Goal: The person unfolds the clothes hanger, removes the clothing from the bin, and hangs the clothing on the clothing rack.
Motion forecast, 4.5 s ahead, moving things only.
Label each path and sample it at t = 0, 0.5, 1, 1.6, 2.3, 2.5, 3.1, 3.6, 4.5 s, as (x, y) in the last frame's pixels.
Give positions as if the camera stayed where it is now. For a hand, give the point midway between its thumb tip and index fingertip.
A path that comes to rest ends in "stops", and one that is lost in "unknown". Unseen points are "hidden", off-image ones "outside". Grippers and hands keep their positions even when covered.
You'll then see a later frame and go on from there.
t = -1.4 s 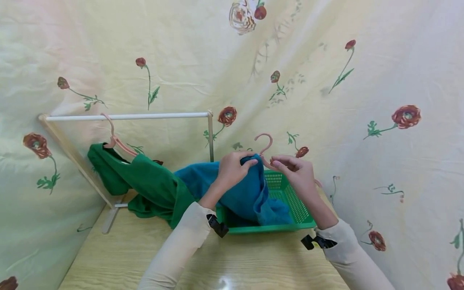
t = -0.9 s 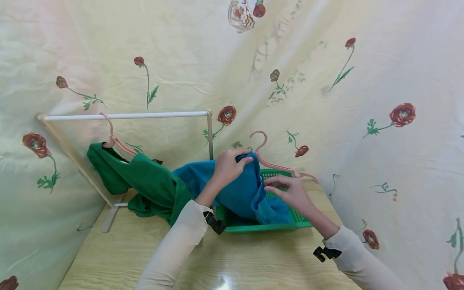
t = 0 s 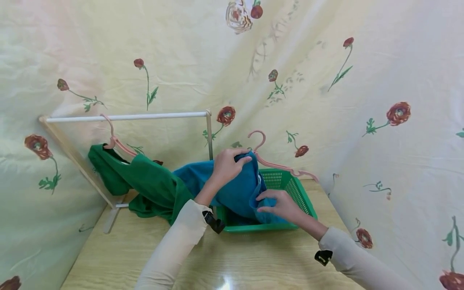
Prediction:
pink folding hanger: (255, 152) (251, 150) (246, 149) (238, 148) (232, 148) (230, 147) (227, 148) stops
left hand: (257, 154) (254, 153) (249, 151) (241, 151) (237, 151) (234, 150) stops
right hand: (264, 205) (269, 208) (279, 207) (293, 190) (304, 182) (305, 182) (308, 177) (313, 175) (310, 165)

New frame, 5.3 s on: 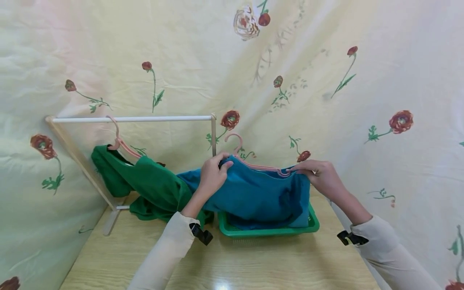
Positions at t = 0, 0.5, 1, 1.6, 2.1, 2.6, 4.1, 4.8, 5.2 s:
pink folding hanger: (236, 155) (240, 157) (243, 159) (240, 157) (240, 155) (242, 157) (266, 154) stops
right hand: (303, 169) (295, 169) (282, 171) (291, 167) (289, 167) (277, 168) (288, 163) (289, 165) (295, 166)

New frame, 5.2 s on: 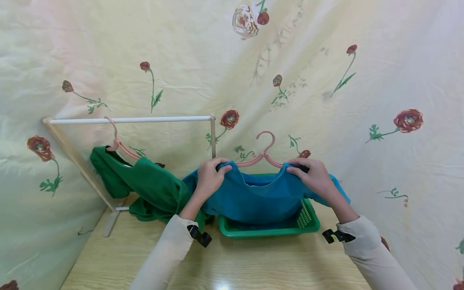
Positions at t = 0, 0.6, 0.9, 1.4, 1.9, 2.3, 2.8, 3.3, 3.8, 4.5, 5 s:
blue T-shirt: (260, 200) (262, 198) (262, 198) (261, 198) (261, 198) (261, 198) (260, 199) (261, 199) (260, 197) (265, 184) (272, 168)
pink folding hanger: (264, 154) (266, 155) (267, 155) (266, 154) (266, 154) (265, 154) (263, 156) (266, 156) (267, 154) (281, 132) (302, 98)
left hand: (239, 163) (241, 163) (242, 163) (234, 153) (183, 131) (118, 133) (80, 147) (69, 142) (72, 146) stops
right hand: (295, 165) (308, 169) (309, 169) (309, 169) (308, 169) (308, 169) (307, 170) (307, 171) (308, 169) (323, 151) (344, 125)

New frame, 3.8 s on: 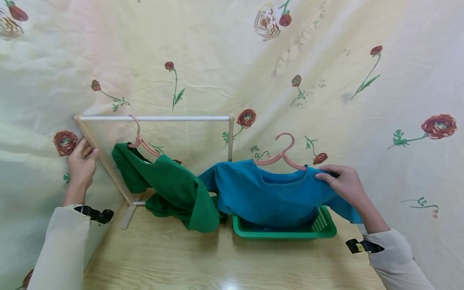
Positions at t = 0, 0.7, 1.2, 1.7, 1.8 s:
blue T-shirt: (275, 197) (281, 185) (289, 169) (284, 141) hidden
pink folding hanger: (283, 155) (298, 133) (322, 99) (346, 53) hidden
right hand: (325, 171) (341, 154) (366, 128) (381, 97) unknown

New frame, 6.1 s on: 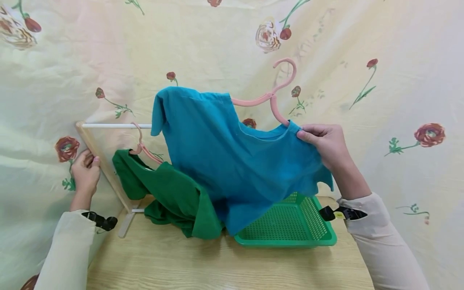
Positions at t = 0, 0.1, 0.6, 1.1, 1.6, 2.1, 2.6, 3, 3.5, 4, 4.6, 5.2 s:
blue T-shirt: (239, 163) (239, 164) (240, 175) (229, 183) (216, 177) (213, 178) (213, 178) (214, 178) (216, 180) stops
pink folding hanger: (273, 94) (273, 96) (254, 114) (217, 127) (193, 122) (188, 126) (188, 128) (189, 127) (185, 130) (180, 133) (178, 133) (175, 133)
right hand: (303, 129) (302, 130) (292, 140) (260, 145) (236, 140) (228, 145) (226, 148) (227, 147) (223, 148) (219, 148) (217, 147) (213, 147)

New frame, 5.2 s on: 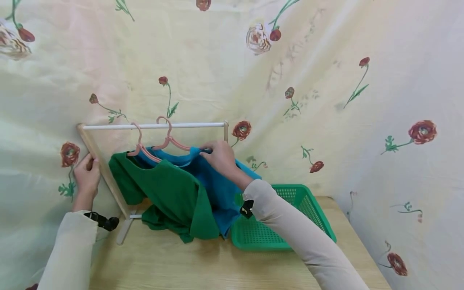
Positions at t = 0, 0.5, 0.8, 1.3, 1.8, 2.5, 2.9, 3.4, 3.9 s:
blue T-shirt: (213, 184) (210, 182) (210, 184) (209, 184) (212, 188) (211, 187) (212, 188) (211, 190) (210, 194)
pink folding hanger: (169, 136) (165, 136) (163, 138) (162, 140) (162, 142) (160, 141) (159, 142) (158, 143) (157, 147)
right hand: (206, 150) (202, 149) (199, 151) (198, 156) (198, 161) stops

